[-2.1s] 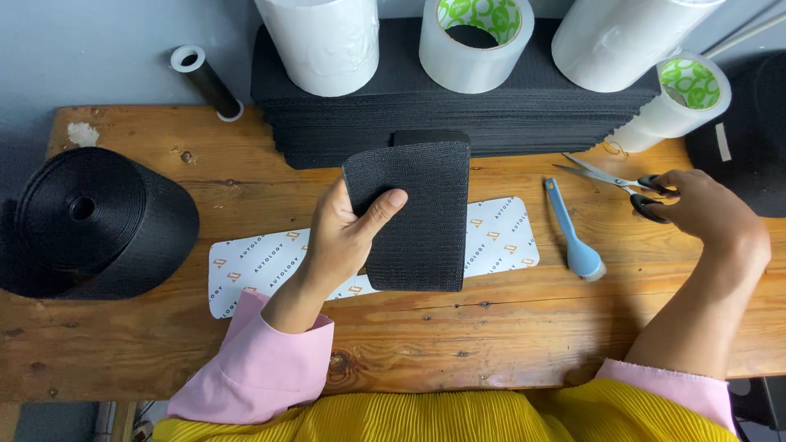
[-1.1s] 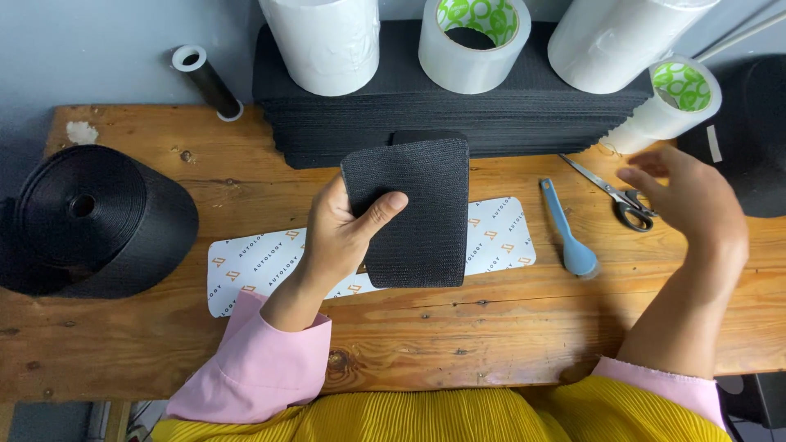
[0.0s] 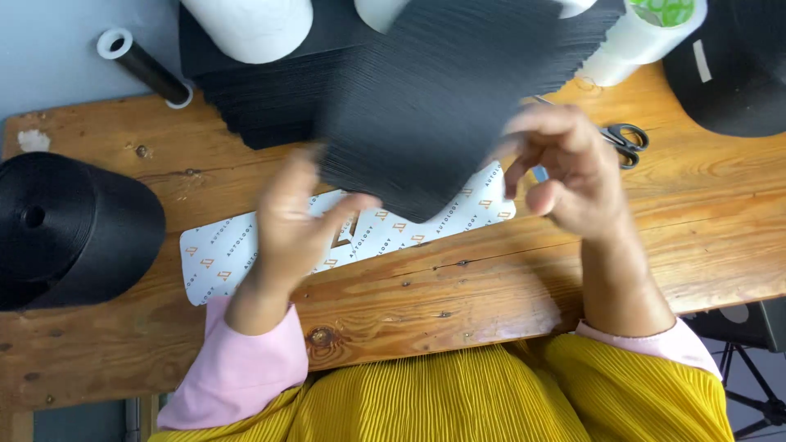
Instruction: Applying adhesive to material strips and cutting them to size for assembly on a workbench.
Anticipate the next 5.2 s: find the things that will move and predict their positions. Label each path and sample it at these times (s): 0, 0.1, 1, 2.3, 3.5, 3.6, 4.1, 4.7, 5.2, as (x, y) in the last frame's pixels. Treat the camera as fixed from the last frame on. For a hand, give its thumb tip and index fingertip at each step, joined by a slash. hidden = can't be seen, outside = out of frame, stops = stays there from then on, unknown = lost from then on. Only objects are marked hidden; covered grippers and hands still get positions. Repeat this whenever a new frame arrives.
black velcro strip: (436, 104) (291, 121) (154, 243) (321, 250) (330, 244) (330, 243) (396, 187) (367, 204) (360, 209)
light blue brush: (540, 173) (540, 173) (406, 188) (572, 137) (505, 126) (432, 146) (526, 92) (491, 115) (454, 136)
left hand: (373, 200)/(344, 143) (270, 169)/(230, 117) (136, 176)/(150, 215) (310, 178)/(307, 197) (325, 179)/(322, 177) (324, 181)/(325, 175) (293, 192)/(329, 194) (226, 207)/(227, 184) (225, 213)/(218, 183)
right hand: (542, 206)/(514, 129) (526, 161)/(508, 127) (419, 168)/(412, 152) (613, 126)/(615, 132) (493, 190)/(499, 170) (431, 197)/(443, 177) (506, 160)/(523, 139) (492, 156)/(524, 133) (460, 166)/(487, 145)

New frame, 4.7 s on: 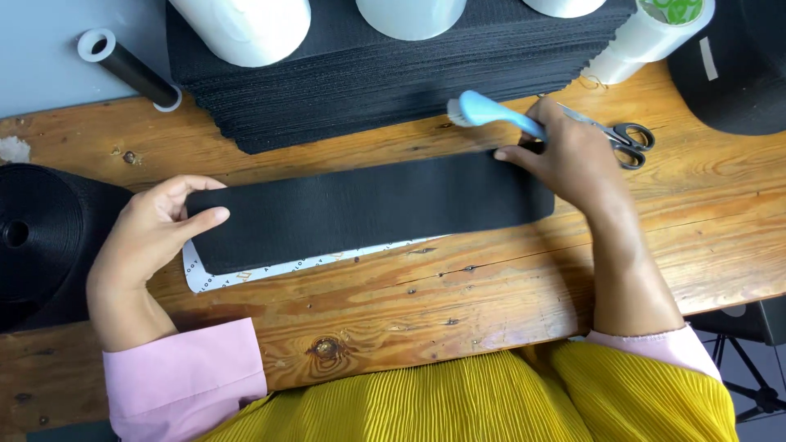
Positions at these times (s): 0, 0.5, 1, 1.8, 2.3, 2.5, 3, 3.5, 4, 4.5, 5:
black velcro strip: (371, 209) (363, 213) (368, 212) (367, 214) (365, 215) (364, 215) (363, 219) (357, 217) stops
light blue brush: (497, 114) (458, 135) (456, 135) (477, 125) (466, 131) (468, 128) (469, 126) (468, 128) (466, 128) (465, 131) (463, 135)
left hand: (223, 215)/(224, 191) (222, 220)/(213, 189) (375, 238)/(378, 185) (389, 245)/(385, 193) (390, 248)/(392, 193) (390, 248)/(393, 193) (404, 244)/(410, 196) (412, 244)/(410, 196) (419, 244)/(423, 192) (422, 244)/(429, 190) (430, 243)/(429, 189)
right hand: (499, 157)/(532, 133) (464, 166)/(493, 145) (468, 170)/(489, 145) (490, 169)/(512, 138) (484, 168)/(498, 138) (484, 167)/(500, 137) (484, 168)/(502, 139) (477, 174)/(499, 143) stops

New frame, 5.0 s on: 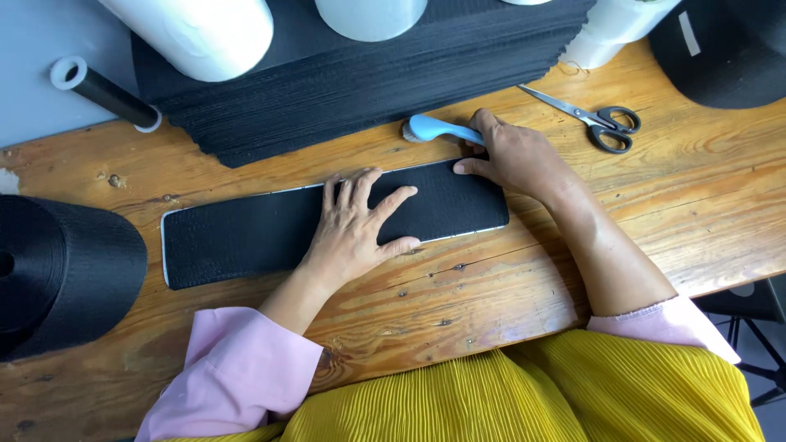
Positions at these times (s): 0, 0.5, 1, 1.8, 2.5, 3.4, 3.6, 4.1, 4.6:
light blue brush: (445, 130) (445, 129) (484, 126) (474, 128) (502, 122) (523, 176) (517, 129) (508, 124) (491, 161)
left hand: (417, 242)/(412, 187) (410, 242)/(410, 187) (408, 237)/(402, 180) stops
right hand: (460, 171)/(479, 138) (461, 169)/(478, 138) (501, 125)/(505, 120) (491, 98)/(471, 114) (527, 95)/(513, 101) (521, 122)/(516, 152) (544, 77)/(521, 109) (540, 76)/(512, 106) (502, 117)/(490, 143)

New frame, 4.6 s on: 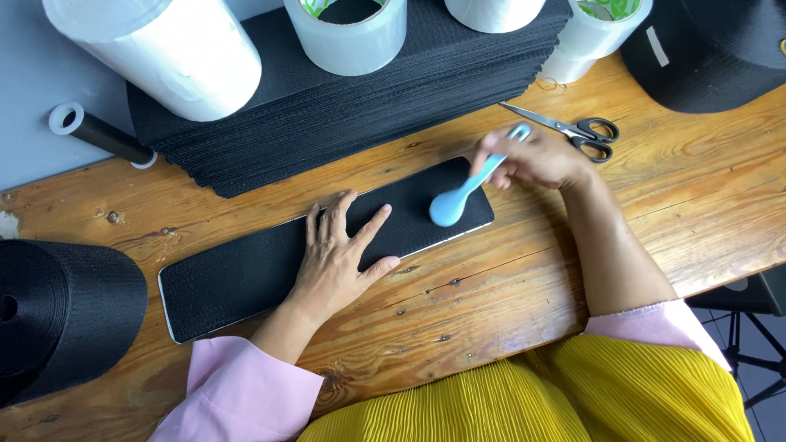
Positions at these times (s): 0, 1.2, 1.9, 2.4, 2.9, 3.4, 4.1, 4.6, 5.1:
black velcro strip: (328, 252) (327, 253) (327, 253) (327, 253) (328, 253) (330, 251) (330, 251) (345, 242) (354, 238)
light blue brush: (475, 180) (475, 173) (497, 156) (495, 149) (510, 138) (477, 169) (454, 169) (485, 227) (454, 219)
white printed adhesive sheet: (163, 307) (163, 307) (163, 307) (163, 307) (163, 307) (163, 307) (163, 307) (183, 303) (191, 295)
right hand: (482, 138)/(473, 162) (484, 126)/(474, 161) (518, 99)/(501, 139) (513, 95)/(499, 131) (536, 90)/(517, 121) (487, 125)/(479, 158) (469, 133)/(454, 155) (463, 188)/(476, 226) (463, 177)/(457, 204)

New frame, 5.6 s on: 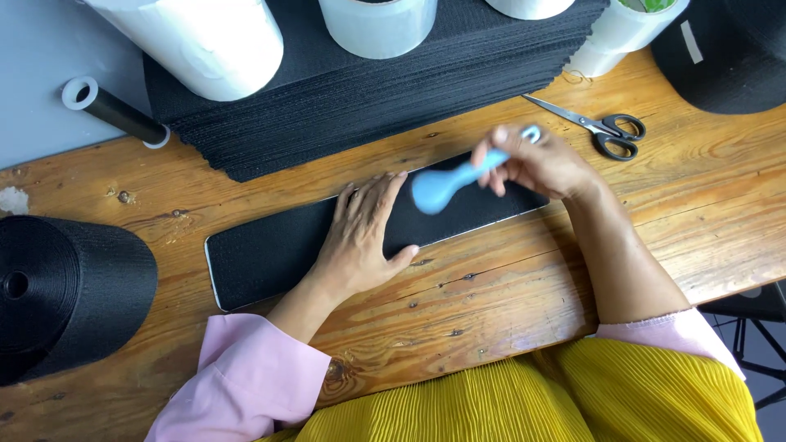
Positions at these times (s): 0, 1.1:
light blue brush: (467, 174) (473, 239)
right hand: (493, 133)/(475, 160) (467, 202)/(468, 231)

